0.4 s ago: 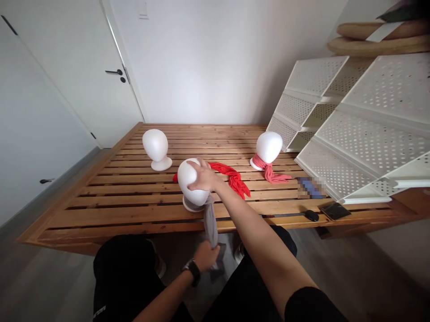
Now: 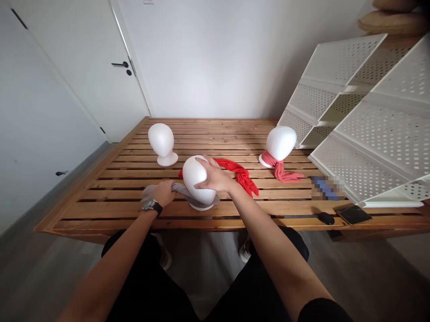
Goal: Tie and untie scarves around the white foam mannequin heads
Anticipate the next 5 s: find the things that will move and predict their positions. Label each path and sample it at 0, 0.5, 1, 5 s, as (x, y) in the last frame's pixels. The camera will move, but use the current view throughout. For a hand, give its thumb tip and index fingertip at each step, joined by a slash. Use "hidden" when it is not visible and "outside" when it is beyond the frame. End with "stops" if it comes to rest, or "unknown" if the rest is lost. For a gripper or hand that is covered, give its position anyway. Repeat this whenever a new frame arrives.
gray scarf: (180, 191) (180, 190) (220, 184) (286, 181)
white foam mannequin head: (199, 181) (202, 179) (238, 162) (297, 164)
left hand: (175, 192)/(176, 187) (191, 197)/(194, 189) (217, 181)/(219, 177) (207, 222)/(211, 213)
right hand: (198, 189)/(198, 159) (199, 203)/(211, 185) (229, 182)/(234, 175) (316, 176)/(312, 174)

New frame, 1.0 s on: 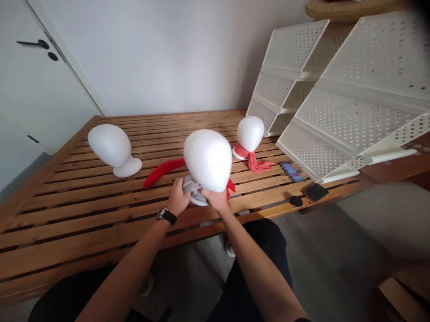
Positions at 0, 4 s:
gray scarf: (193, 190) (259, 173)
white foam mannequin head: (208, 163) (266, 156)
left hand: (187, 189)/(189, 183) (183, 237)/(187, 225)
right hand: (200, 189)/(206, 179) (284, 164)/(280, 163)

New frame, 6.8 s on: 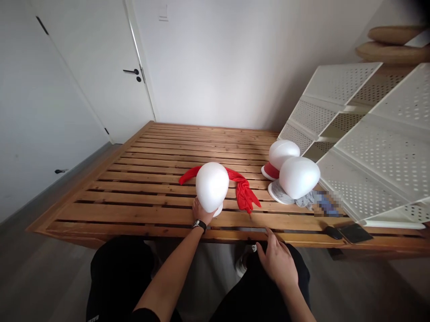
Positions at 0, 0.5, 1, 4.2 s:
bright red scarf: (236, 179) (235, 176) (234, 174) (241, 148)
left hand: (218, 207)/(203, 194) (183, 187)/(179, 180) (187, 158)/(189, 158) (71, 67)/(114, 75)
right hand: (262, 242)/(266, 229) (266, 243)/(270, 230) (265, 241)/(260, 234) (290, 175)/(286, 181)

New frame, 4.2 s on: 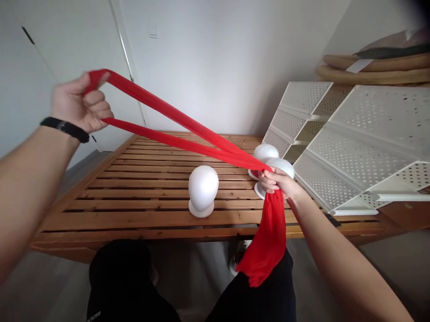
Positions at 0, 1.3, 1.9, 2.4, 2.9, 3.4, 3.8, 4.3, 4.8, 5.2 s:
bright red scarf: (225, 152) (217, 226) (208, 221) (199, 219) (178, 222) (197, 236) (227, 242) (213, 244) (194, 247) (185, 216)
white foam mannequin head: (203, 189) (203, 189) (203, 189) (203, 189) (203, 189) (198, 195) (202, 195) (207, 195) (207, 195) (210, 196)
left hand: (81, 89)/(118, 95) (207, 218)/(207, 216) (191, 217)/(190, 219) (181, 210)/(184, 211) (164, 219)/(169, 217) (206, 262)/(201, 265) outside unknown
right hand: (263, 172)/(262, 177) (195, 226)/(201, 218) (223, 216)/(226, 216) (222, 214)/(224, 214) (221, 215)/(223, 214) (195, 193)/(210, 177) (192, 194)/(204, 175) (202, 200)/(207, 177) (201, 200)/(207, 177) (214, 224)/(221, 206)

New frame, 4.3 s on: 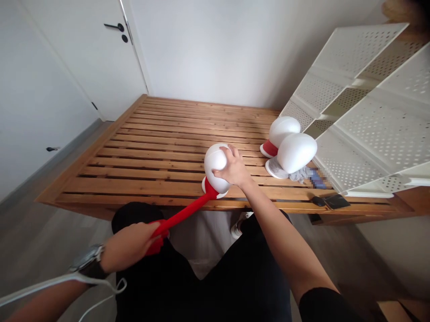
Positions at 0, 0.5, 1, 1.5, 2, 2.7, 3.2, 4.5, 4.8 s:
bright red scarf: (221, 213) (204, 214) (193, 188) (185, 187) (250, 194) (256, 188) (271, 185) stops
white foam mannequin head: (218, 167) (219, 167) (220, 169) (256, 172) (296, 175) (314, 182) stops
right hand: (213, 172)/(220, 148) (212, 172)/(220, 148) (222, 196)/(230, 179) unknown

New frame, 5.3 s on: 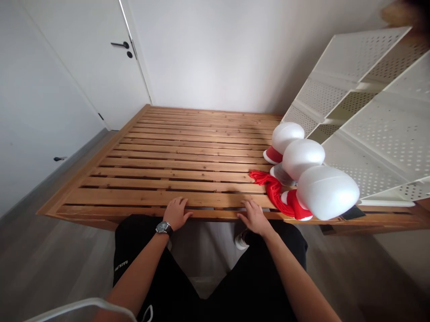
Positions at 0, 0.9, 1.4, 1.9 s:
right hand: (239, 214)/(240, 203) (230, 211)/(231, 197) stops

